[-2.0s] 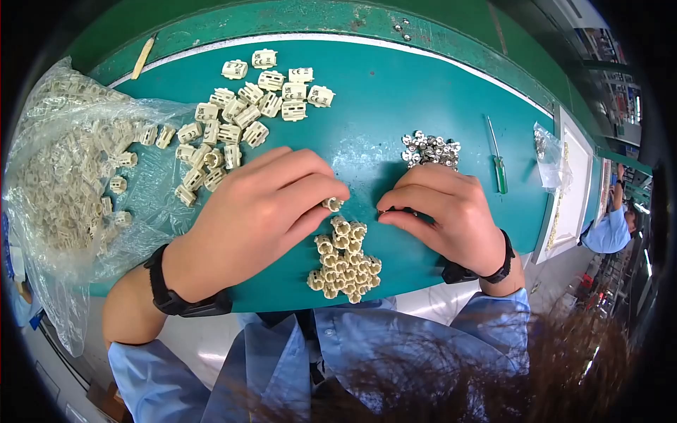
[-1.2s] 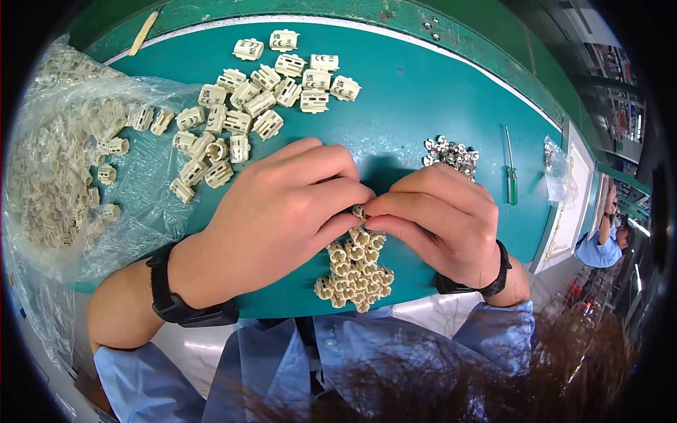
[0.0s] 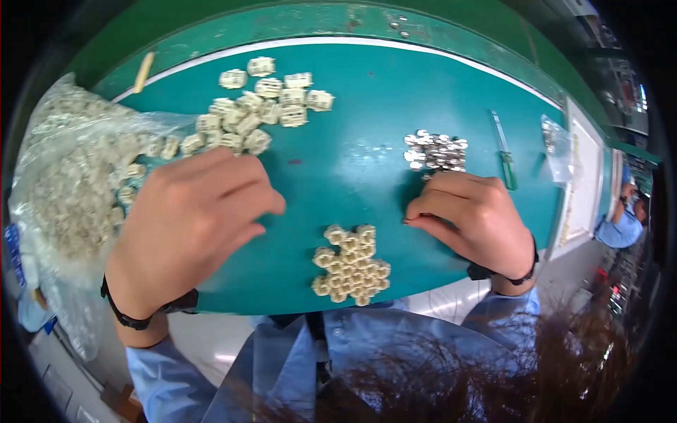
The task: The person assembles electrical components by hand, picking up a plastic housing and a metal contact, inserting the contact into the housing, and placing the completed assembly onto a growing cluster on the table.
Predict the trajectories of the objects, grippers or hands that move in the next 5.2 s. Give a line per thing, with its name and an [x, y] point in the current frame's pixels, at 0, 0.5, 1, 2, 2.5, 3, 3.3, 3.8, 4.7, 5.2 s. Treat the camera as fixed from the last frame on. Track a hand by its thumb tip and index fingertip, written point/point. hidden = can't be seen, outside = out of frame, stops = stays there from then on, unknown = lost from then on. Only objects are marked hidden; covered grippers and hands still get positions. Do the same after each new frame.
cream plastic housing: hidden hidden hidden [345, 217] [349, 219] [349, 220] [343, 227] [366, 247] hidden hidden
cream plastic housing: [190, 206] [190, 206] [190, 206] [190, 206] [190, 206] [190, 206] [190, 206] [190, 206] [200, 199] [263, 231]
small metal contact: [406, 221] [395, 216] [399, 209] [391, 213] [351, 223] [351, 225] hidden hidden hidden hidden
left hand: [257, 245]/[281, 213] [209, 209]/[214, 192] [243, 218]/[257, 200] [325, 220]/[337, 214] [326, 222]/[362, 190] [330, 222]/[365, 189] [321, 228]/[351, 203] [319, 245]/[354, 237] [203, 201]/[192, 179] [265, 235]/[256, 224]
right hand: [411, 231]/[416, 217] [402, 227]/[402, 212] [407, 217]/[404, 207] [403, 220]/[401, 208] [362, 231]/[360, 213] [362, 234]/[360, 216] [404, 199]/[403, 182] [422, 181]/[420, 169] [419, 207]/[412, 175] [425, 251]/[422, 224]

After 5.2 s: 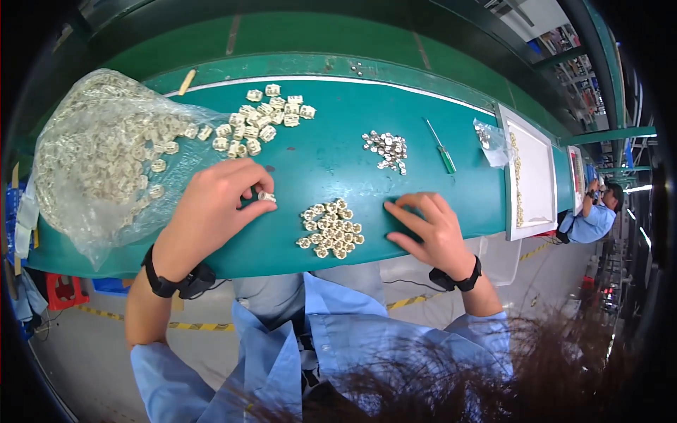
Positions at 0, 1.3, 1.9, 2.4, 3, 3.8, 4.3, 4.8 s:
cream plastic housing: [267, 197] hidden [322, 200] [323, 201] [324, 203] [320, 210] [329, 217] [329, 217]
small metal contact: hidden [351, 182] [344, 185] [343, 189] [325, 202] hidden hidden hidden
left hand: [265, 207]/[262, 192] [312, 208]/[321, 193] [313, 205]/[318, 189] unknown
right hand: [392, 235]/[386, 207] [362, 191]/[354, 171] [353, 189]/[345, 175] [352, 194]/[345, 179] [336, 206]/[328, 191] [355, 191]/[351, 176] [358, 197]/[357, 186] [355, 196]/[354, 186]

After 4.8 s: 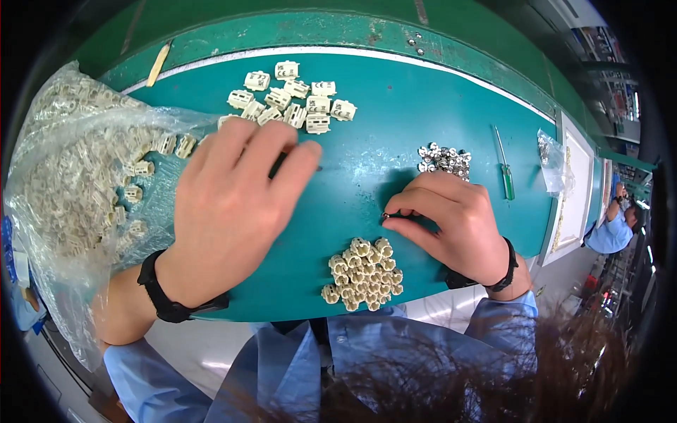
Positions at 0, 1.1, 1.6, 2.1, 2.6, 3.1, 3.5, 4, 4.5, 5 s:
cream plastic housing: hidden [363, 231] [359, 230] [356, 229] [358, 241] stops
cream plastic housing: [240, 179] [240, 179] [240, 179] [240, 179] [240, 179] [240, 179] hidden hidden hidden [348, 229]
small metal contact: [385, 217] [366, 232] [363, 230] [361, 232] hidden hidden hidden hidden hidden hidden
left hand: [280, 176]/[302, 151] [346, 239]/[355, 224] unknown
right hand: [394, 221]/[395, 212] [374, 237]/[372, 225] [372, 238]/[369, 223] [371, 241]/[365, 225] [436, 166]/[437, 151] [430, 156]/[428, 147] [433, 168]/[437, 165] [415, 207]/[405, 199] [405, 205]/[391, 200] [403, 209]/[394, 191]

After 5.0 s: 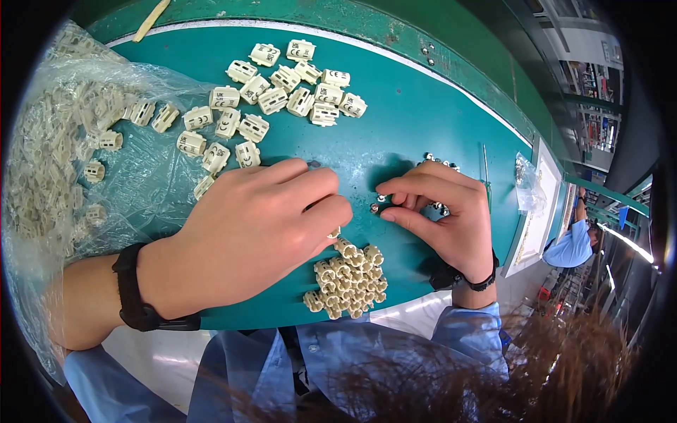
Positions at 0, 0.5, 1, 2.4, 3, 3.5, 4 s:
cream plastic housing: [203, 187] [203, 187] [203, 187] [203, 187] [271, 201] [323, 211] [338, 226]
small metal contact: [381, 198] hidden hidden [373, 199] [368, 198] [364, 208] [340, 232]
left hand: [314, 237]/[323, 222] [311, 241]/[323, 222] [318, 239]/[326, 223] [307, 251]/[326, 234] [186, 212]/[185, 181] [302, 226]/[317, 201] [324, 238]/[329, 215]
right hand: [387, 214]/[382, 195] [377, 218]/[374, 203] [369, 223]/[368, 208] [380, 209]/[380, 194] [377, 203]/[378, 191] [370, 214]/[374, 201] [348, 242]/[351, 225]

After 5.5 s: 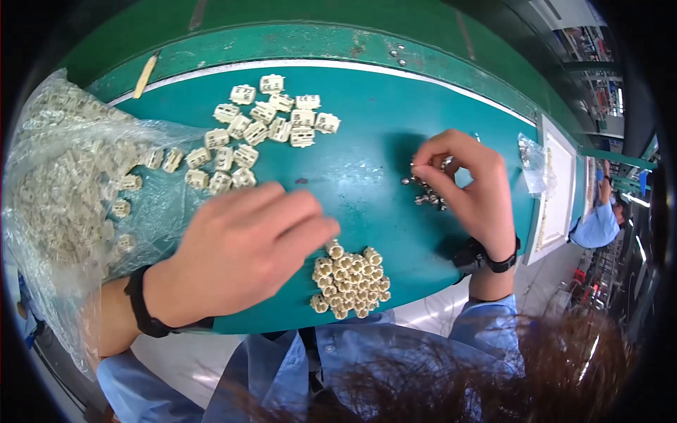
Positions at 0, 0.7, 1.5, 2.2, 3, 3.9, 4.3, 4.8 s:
cream plastic housing: [244, 179] hidden hidden hidden hidden [322, 226] [335, 228] [331, 230]
small metal contact: hidden [381, 206] [383, 212] [380, 213] [380, 213] [378, 213] [344, 234] [338, 234]
left hand: [295, 246]/[320, 231] [248, 211]/[258, 180] [297, 230]/[310, 215] [298, 228]/[308, 215] [297, 230]/[311, 217] [308, 236]/[320, 222] [327, 241]/[326, 223] [325, 241]/[322, 222]
right hand: [416, 174]/[415, 161] [384, 212]/[377, 200] [392, 217]/[383, 209] [393, 206]/[387, 184] [392, 211]/[389, 199] [391, 213]/[386, 202] [358, 243]/[354, 230] [350, 240]/[345, 222]

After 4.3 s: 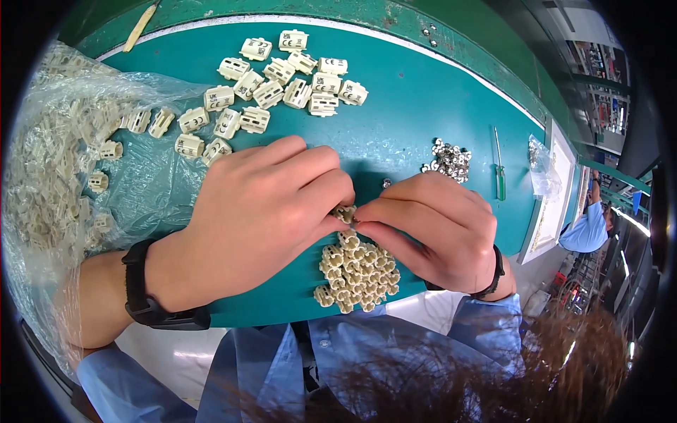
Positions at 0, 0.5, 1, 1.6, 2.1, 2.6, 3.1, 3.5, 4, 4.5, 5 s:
cream plastic housing: [345, 214] [342, 215] [340, 217] [329, 204] [321, 207] [319, 215] [327, 219] [327, 219] [335, 219] [332, 220] [330, 227]
small metal contact: [386, 183] [386, 183] [386, 183] [386, 183] [363, 197] [360, 200] [359, 204] [359, 207] [343, 223] [340, 223] hidden
left hand: [330, 226]/[333, 206] [328, 226]/[329, 205] [324, 228]/[329, 207] [290, 212]/[331, 190] [297, 203]/[329, 195] [305, 228]/[320, 206] [309, 235]/[321, 208] [310, 234]/[320, 208] [319, 230]/[323, 208] [316, 232]/[320, 211] [307, 238]/[321, 215]
right hand: [366, 230]/[366, 216] [358, 227]/[357, 207] [381, 217]/[380, 201] [390, 211]/[392, 198] [368, 210]/[369, 194] [364, 212]/[364, 194] [364, 211]/[361, 198] [366, 215]/[366, 199] [352, 237]/[354, 221] [350, 234]/[351, 218] [388, 214]/[390, 198]

